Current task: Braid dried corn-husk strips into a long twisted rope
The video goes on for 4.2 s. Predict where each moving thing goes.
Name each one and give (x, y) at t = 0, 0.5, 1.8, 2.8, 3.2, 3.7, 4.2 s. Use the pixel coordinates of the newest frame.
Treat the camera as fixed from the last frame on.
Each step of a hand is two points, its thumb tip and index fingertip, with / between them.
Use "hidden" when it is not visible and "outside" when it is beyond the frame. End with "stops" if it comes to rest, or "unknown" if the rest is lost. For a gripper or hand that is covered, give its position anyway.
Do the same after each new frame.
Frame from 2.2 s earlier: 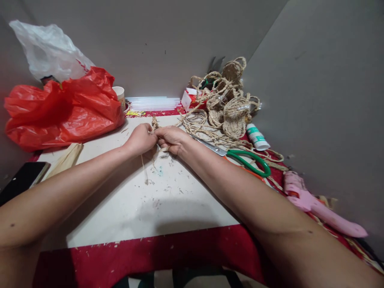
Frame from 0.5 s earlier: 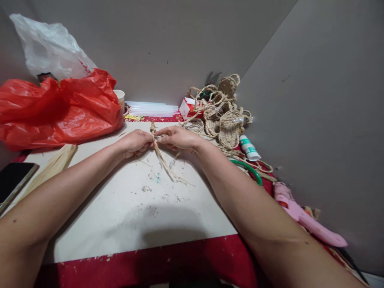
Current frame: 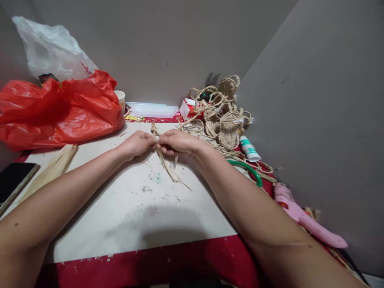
left hand: (157, 142)/(153, 147) (157, 144)/(149, 146) (158, 147)/(148, 148) (164, 164)/(158, 169) (156, 142)/(155, 147) (153, 147)/(154, 149) (155, 146)/(151, 149)
right hand: (157, 144)/(160, 148) (149, 155)/(150, 159) (153, 140)/(159, 146) (155, 144)/(164, 143) (154, 143)/(164, 143) (152, 148)/(163, 148) (151, 149)/(162, 150)

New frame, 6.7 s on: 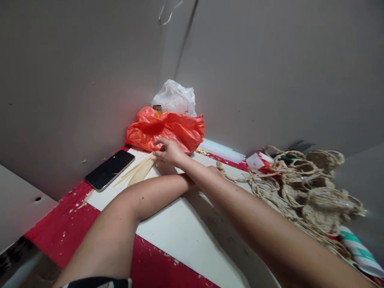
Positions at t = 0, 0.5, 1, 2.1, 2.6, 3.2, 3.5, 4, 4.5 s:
braided corn-husk rope: hidden hidden (223, 166) (231, 169) (232, 170) (234, 170) stops
dried corn-husk strip: (137, 169) (132, 166) (237, 201) (219, 199) (215, 198) (214, 197) (214, 198) (226, 211) (220, 209)
right hand: (155, 153)/(153, 147) (151, 150)/(147, 149) (230, 175)/(228, 173) (231, 186)/(235, 190) (235, 180)/(238, 188) (234, 179)/(232, 188) (231, 186)/(237, 190) (238, 186)/(241, 188) (233, 185)/(239, 188)

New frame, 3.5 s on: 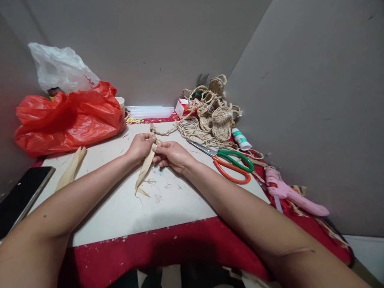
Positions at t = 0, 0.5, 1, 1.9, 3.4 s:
dried corn-husk strip: (145, 167) (157, 172) (151, 175) (145, 166) (155, 177)

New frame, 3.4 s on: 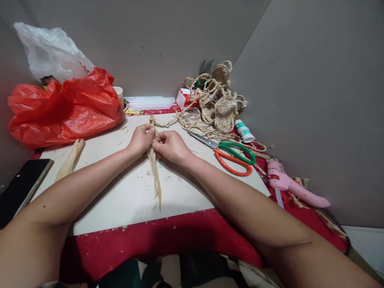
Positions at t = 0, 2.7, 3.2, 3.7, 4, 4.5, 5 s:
dried corn-husk strip: (154, 170) (105, 144) stops

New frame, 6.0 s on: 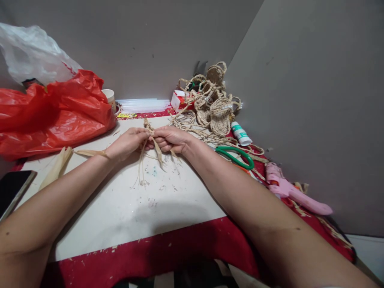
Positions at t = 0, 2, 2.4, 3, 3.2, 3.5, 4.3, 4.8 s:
right hand: (150, 137)/(154, 139) (144, 151)/(150, 155) (147, 133)/(151, 144) (150, 137)/(152, 137) (151, 131)/(153, 135) (152, 129)/(155, 132) (145, 136)/(153, 141) (151, 137)/(156, 144)

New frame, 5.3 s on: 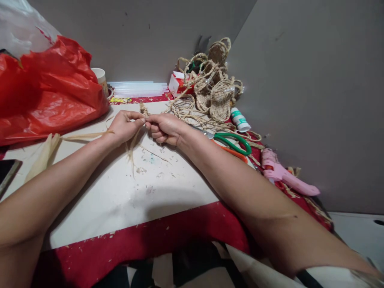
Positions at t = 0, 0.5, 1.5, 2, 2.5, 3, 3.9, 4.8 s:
left hand: (144, 124)/(146, 124) (145, 128)/(148, 130) (148, 125)/(149, 125) (149, 127)/(145, 132) (146, 129)/(145, 132) (147, 128)/(144, 131) (149, 124)/(147, 127) (149, 133)/(151, 136)
right hand: (144, 122)/(151, 125) (143, 124)/(151, 124) (147, 125)/(150, 126) (151, 129)/(152, 132) (151, 129)/(154, 134) (148, 127)/(151, 133) (146, 114)/(153, 123) (148, 128)/(152, 129)

